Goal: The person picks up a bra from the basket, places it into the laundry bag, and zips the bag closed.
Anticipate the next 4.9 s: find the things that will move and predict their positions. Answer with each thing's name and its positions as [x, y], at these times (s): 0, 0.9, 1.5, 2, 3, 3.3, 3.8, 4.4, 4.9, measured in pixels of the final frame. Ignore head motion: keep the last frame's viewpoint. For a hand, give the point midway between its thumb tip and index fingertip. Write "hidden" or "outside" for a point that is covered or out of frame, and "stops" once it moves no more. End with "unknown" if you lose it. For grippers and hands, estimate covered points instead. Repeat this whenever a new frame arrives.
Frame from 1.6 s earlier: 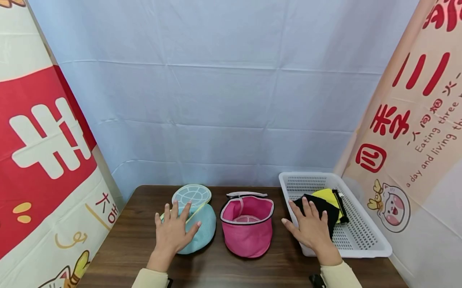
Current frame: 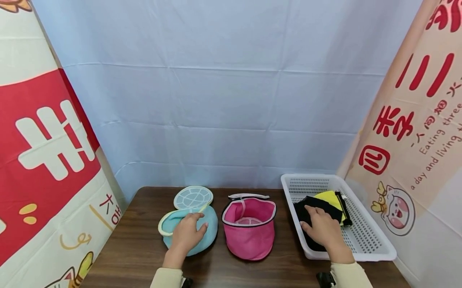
left hand: [212, 219] [225, 219] [228, 217] [229, 214] [231, 211] [231, 212] [234, 211] stops
right hand: [309, 215] [317, 210] [320, 208] [321, 207] [321, 205] [323, 205] [327, 205] [330, 209] [332, 217]

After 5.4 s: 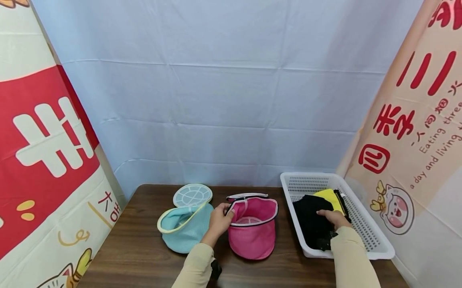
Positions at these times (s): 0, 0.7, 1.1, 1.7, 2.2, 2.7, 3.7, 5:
black bra: [313, 222] [313, 222] [314, 222] [314, 221] [314, 220] [315, 218] [317, 210] [318, 194]
right hand: [327, 213] [326, 214] [326, 215] [328, 213] [333, 209] [334, 206] [340, 199] [343, 183]

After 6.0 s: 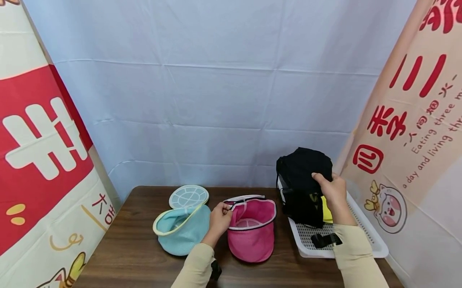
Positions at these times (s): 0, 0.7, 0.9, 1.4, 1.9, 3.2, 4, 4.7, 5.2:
black bra: [304, 184] [288, 175] [283, 174] [274, 168] [265, 172] [255, 190] [256, 199] [258, 204] [256, 210]
right hand: [322, 173] [305, 165] [300, 162] [293, 161] [283, 164] [273, 180] [272, 192] [273, 199] [270, 205]

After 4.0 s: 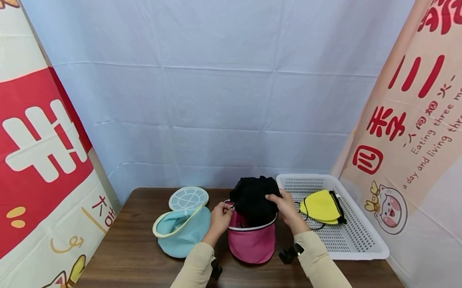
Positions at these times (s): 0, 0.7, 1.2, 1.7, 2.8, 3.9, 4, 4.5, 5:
black bra: [256, 200] [258, 206] [256, 212] [255, 215] [251, 223] [247, 224] stops
right hand: [272, 193] [273, 200] [270, 206] [268, 210] [261, 219] [259, 221] [258, 223] [256, 226] [259, 224]

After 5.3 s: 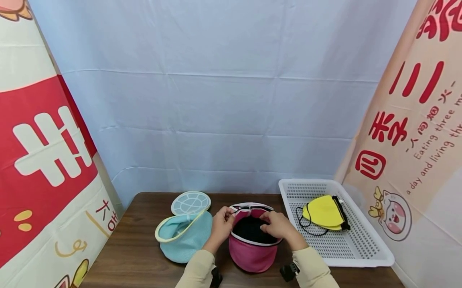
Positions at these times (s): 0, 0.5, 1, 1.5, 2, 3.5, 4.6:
right hand: [266, 223] [272, 213] [272, 203] [275, 201] [278, 201] [282, 200] [282, 196]

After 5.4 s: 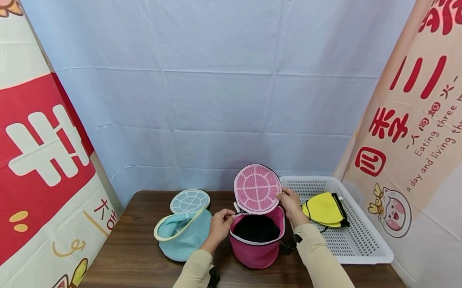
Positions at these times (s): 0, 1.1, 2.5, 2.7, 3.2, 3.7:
right hand: [282, 191] [282, 191] [285, 197] [286, 196] [285, 196] [286, 200]

